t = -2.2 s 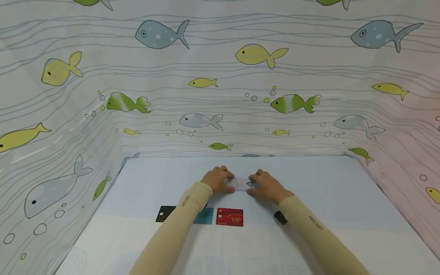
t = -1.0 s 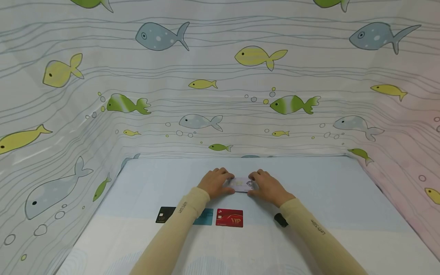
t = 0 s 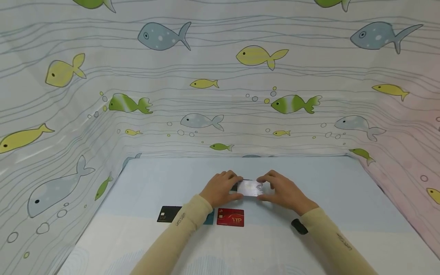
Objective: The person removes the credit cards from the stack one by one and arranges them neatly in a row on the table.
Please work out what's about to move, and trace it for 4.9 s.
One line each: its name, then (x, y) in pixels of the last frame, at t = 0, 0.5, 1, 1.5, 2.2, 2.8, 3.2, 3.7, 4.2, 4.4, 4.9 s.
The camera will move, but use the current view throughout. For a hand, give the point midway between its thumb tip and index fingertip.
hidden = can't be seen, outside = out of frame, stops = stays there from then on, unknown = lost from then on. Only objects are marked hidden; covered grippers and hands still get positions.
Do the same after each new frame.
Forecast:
pale lavender VIP card: (250, 188) (258, 197) (261, 207) (261, 215) stops
left hand: (239, 189) (246, 198) (250, 207) (249, 217) (250, 219) (250, 220) (250, 219) (250, 219) (250, 220) (250, 218) (237, 203)
right hand: (254, 192) (263, 201) (267, 210) (265, 219) (266, 220) (265, 221) (265, 220) (265, 221) (266, 220) (267, 219) (272, 212)

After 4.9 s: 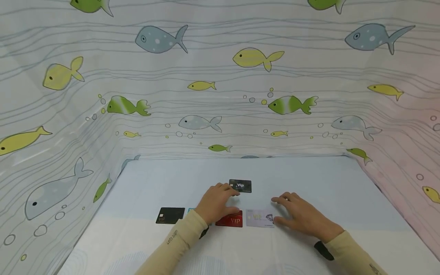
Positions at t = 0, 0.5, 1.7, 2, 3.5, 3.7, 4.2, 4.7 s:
left hand: (235, 204) (227, 188) stops
right hand: (270, 212) (269, 204) (251, 191) (246, 189) (243, 187) stops

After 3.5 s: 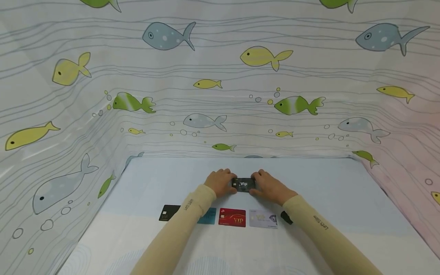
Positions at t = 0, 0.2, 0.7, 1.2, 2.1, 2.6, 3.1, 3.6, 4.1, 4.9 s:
black card with white Vip lettering: (243, 185) (243, 185) (243, 184) (243, 186) (253, 190) (263, 192) (272, 197) (282, 201) (289, 205) (294, 218)
left hand: (232, 185) (232, 185) (232, 185) (233, 187) (242, 192) (252, 195) (261, 199) (270, 203) (277, 208) (282, 220)
right hand: (247, 186) (247, 186) (246, 187) (245, 188) (256, 193) (266, 197) (276, 200) (285, 204) (294, 209) (297, 219)

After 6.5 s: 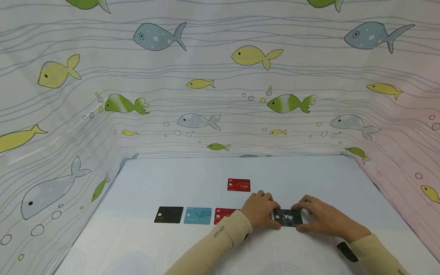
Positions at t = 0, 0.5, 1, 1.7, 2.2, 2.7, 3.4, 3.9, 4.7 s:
left hand: (277, 220) (277, 219) (269, 210) (237, 185) (228, 183) stops
right hand: (290, 221) (290, 220) (286, 207) (279, 201) (270, 195) (250, 187) (243, 185) stops

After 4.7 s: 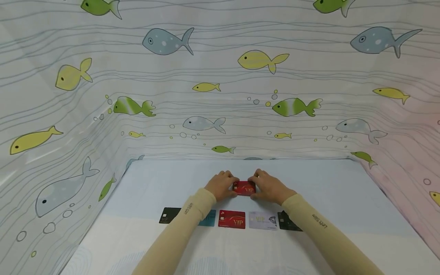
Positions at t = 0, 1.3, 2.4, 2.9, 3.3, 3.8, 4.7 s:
red card with gold VIP lettering: (244, 188) (247, 190) (270, 196) (284, 201) (298, 203) (317, 212) (324, 221)
left hand: (234, 188) (238, 191) (259, 197) (273, 202) (286, 204) (305, 214) (313, 223)
right hand: (246, 190) (249, 194) (273, 199) (287, 205) (301, 207) (320, 216) (327, 225)

